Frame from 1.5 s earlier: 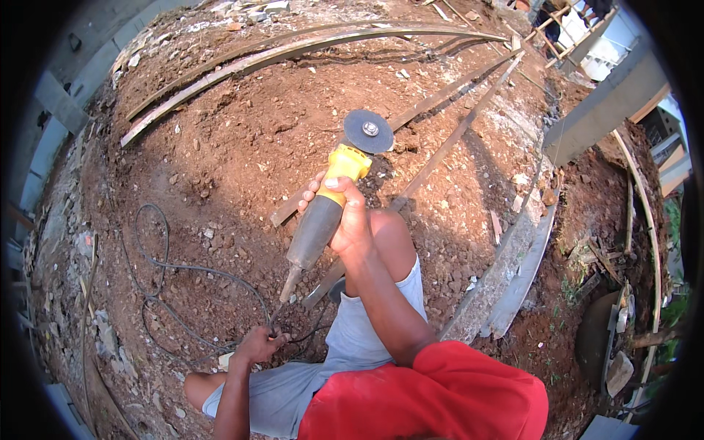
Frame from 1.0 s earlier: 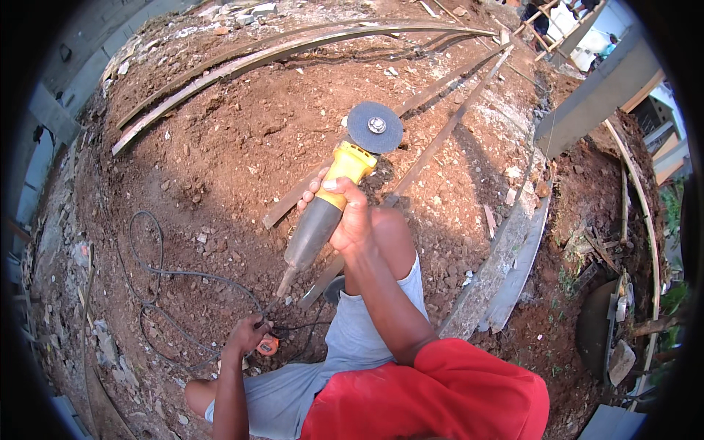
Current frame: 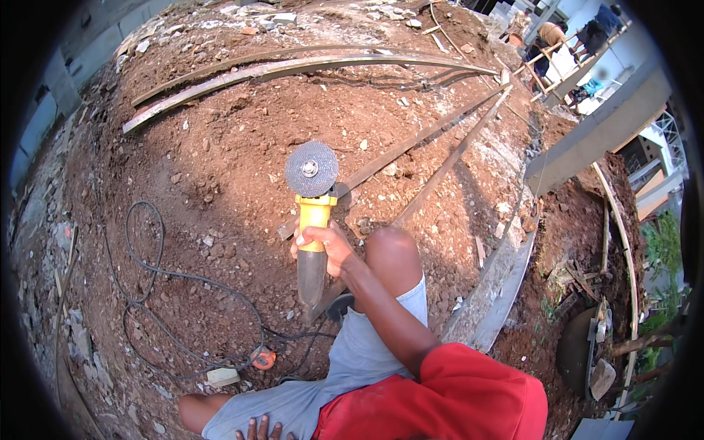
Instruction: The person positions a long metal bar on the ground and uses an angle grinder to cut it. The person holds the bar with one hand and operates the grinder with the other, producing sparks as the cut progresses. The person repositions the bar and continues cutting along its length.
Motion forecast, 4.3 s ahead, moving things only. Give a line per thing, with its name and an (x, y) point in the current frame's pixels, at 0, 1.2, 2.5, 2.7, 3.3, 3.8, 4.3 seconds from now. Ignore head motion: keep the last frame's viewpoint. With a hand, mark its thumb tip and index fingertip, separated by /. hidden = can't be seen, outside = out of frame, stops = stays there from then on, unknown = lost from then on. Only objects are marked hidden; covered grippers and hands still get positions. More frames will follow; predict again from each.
yellow and black angle grinder: (313, 225) (301, 275) (164, 386) hidden hidden hidden hidden
left hand: (289, 438)/(276, 423) outside/(277, 434) outside outside unknown
right hand: (302, 236)/(298, 227) (284, 276)/(284, 271) (136, 388)/(142, 361) unknown

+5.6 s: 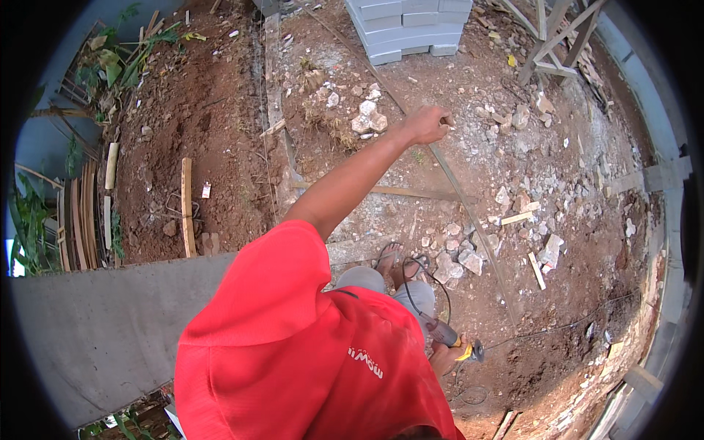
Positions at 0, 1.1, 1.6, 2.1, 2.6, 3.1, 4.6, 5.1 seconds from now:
yellow and black angle grinder: (453, 342) (381, 317) (353, 301) (354, 293) (371, 327) (409, 360) (414, 338) (422, 327)
long rusty metal bar: (435, 148) (450, 184) (444, 208) (433, 237) (471, 301) (460, 388) (467, 320) (461, 359)
left hand: (445, 130)/(449, 125) (439, 167)/(442, 163) (427, 172)/(433, 166) (410, 158)/(410, 155) (455, 275)/(463, 264) (449, 393)/(454, 379) (462, 311)/(457, 296) (458, 358)/(453, 340)
right hand: (464, 335)/(460, 335) (392, 317)/(387, 317) (360, 297)/(353, 298) (363, 295)/(358, 295) (380, 329)/(375, 327) (413, 363)/(420, 354) (420, 339)/(424, 327) (425, 325)/(434, 317)

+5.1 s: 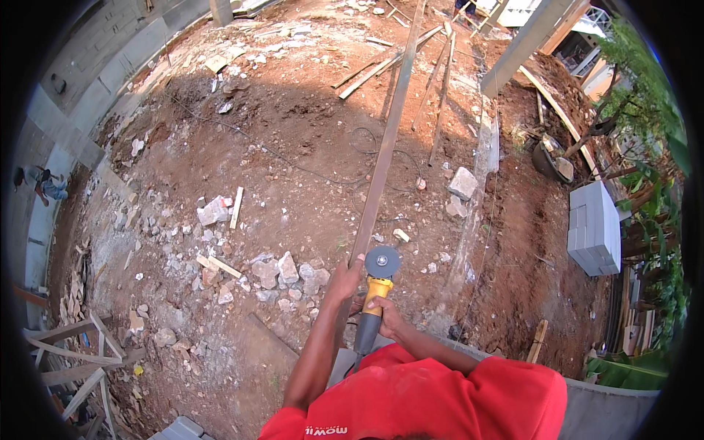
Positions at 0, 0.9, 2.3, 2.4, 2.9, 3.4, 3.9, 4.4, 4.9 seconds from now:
yellow and black angle grinder: (374, 300) (380, 286) (379, 286) (377, 285) (376, 288) (373, 272) (373, 285) (380, 259) (419, 306)
long rusty metal bar: (360, 249) (368, 267) (347, 294) (351, 291) (342, 386) (336, 407) (356, 371) (338, 302) (311, 259)
left hand: (362, 255)/(354, 265) (322, 407)/(317, 407) (345, 342)/(337, 333) (347, 340)/(341, 329) (339, 410)/(316, 397) outside outside (308, 409)/(295, 406) (291, 301)/(285, 297)
right hand: (370, 304)/(357, 298) (375, 283)/(373, 281) (373, 289)/(364, 285) (374, 289)/(367, 286) (371, 289)/(366, 281) (367, 270)/(363, 266) (367, 284)/(365, 277) (373, 259)/(374, 253) (413, 305)/(413, 303)

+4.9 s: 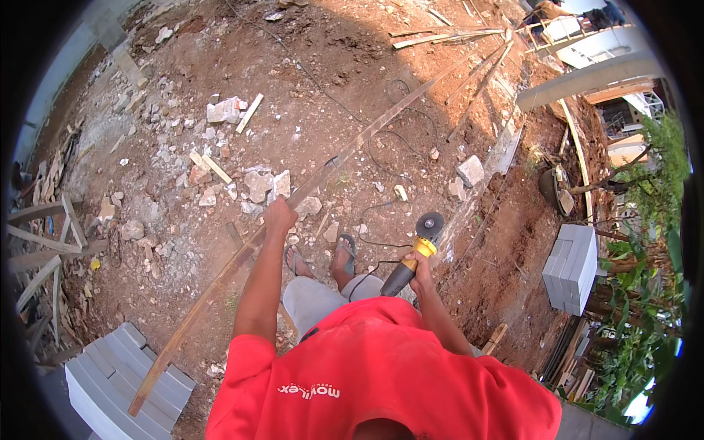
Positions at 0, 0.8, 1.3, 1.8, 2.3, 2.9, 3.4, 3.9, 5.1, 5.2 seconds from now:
yellow and black angle grinder: (414, 257) (423, 275) (454, 270) (418, 231) (393, 195) (378, 211) (388, 230) (397, 218) (362, 198) (367, 200)
long rusty metal bar: (313, 181) (263, 158) (256, 165) (300, 183) (300, 183) (300, 183) (300, 183) (300, 183) (282, 180) (286, 176)
left hand: (289, 211)/(283, 206) (241, 175)/(237, 164) (237, 176)/(234, 165) (285, 318)/(286, 313) (364, 311)/(353, 314) (362, 294)/(356, 295) (392, 299)/(388, 299) (394, 320)/(395, 321) (283, 189)/(275, 186) (286, 187)/(276, 191)
right hand: (409, 255)/(409, 253) (417, 271)/(421, 262) (448, 269)/(455, 256) (414, 225)/(419, 219) (386, 194)/(391, 188) (372, 208)/(375, 205) (383, 225)/(382, 229) (389, 217)/(390, 214) (359, 197)/(360, 193) (362, 200)/(363, 198)

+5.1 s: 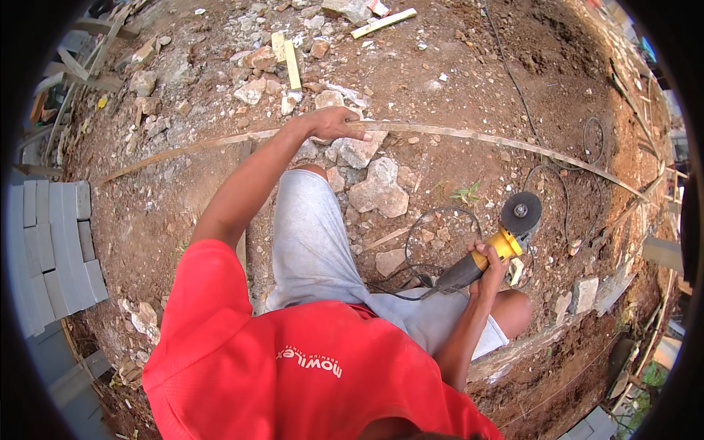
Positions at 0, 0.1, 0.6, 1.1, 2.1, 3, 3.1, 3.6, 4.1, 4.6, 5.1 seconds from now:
yellow and black angle grinder: (486, 253) (490, 262) (474, 260) (466, 241) (466, 239) (459, 236) (461, 233) (464, 235) (474, 250) (492, 241) (503, 260)
long rusty metal bar: (376, 125) (386, 125) (397, 110) (420, 110) (415, 109) (425, 114) (428, 111) (450, 119) (473, 120) (487, 142) (387, 170)
left hand: (367, 137)/(357, 126) (375, 139)/(355, 137) (373, 113)/(356, 117) (364, 106)/(346, 111) (361, 110)/(338, 107) (354, 114)/(340, 93) (356, 113)/(342, 90) (427, 131)/(426, 95) (488, 141)/(471, 118) (482, 162)/(450, 144) (419, 188)/(406, 170)
right hand: (483, 247)/(486, 242) (483, 257)/(485, 253) (468, 254)/(469, 252) (459, 235)/(464, 231) (460, 232)/(467, 227) (453, 228)/(462, 221) (454, 226)/(463, 220) (456, 227)/(466, 222) (469, 245)/(474, 241) (491, 235)/(489, 231) (502, 257)/(505, 244)

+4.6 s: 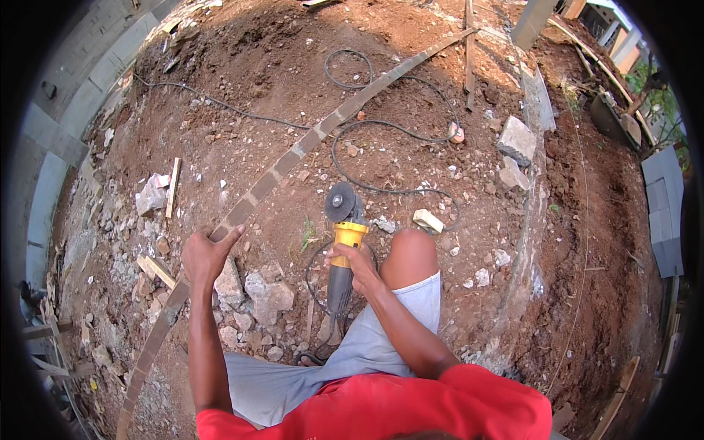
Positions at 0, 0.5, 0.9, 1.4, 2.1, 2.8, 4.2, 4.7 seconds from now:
yellow and black angle grinder: (344, 249) (365, 250) (353, 251) (366, 255) (367, 246) (362, 227) (345, 174) (316, 234)
long rusty metal bar: (240, 212) (243, 293) (283, 251) (285, 271) (235, 263) (242, 315) (280, 263) (254, 235)
left hand: (245, 231)/(223, 247) (265, 281)/(250, 279) (304, 247)/(283, 235) (320, 247)/(299, 250) (280, 243)/(257, 245) (300, 289)/(277, 251) (207, 398)/(194, 405) (196, 352)/(187, 351)
right hand: (334, 248)/(335, 245) (359, 250)/(355, 237) (348, 256)/(345, 244) (359, 260)/(358, 250) (359, 250)/(356, 238) (355, 232)/(358, 212) (339, 182)/(338, 159) (308, 242)/(301, 226)

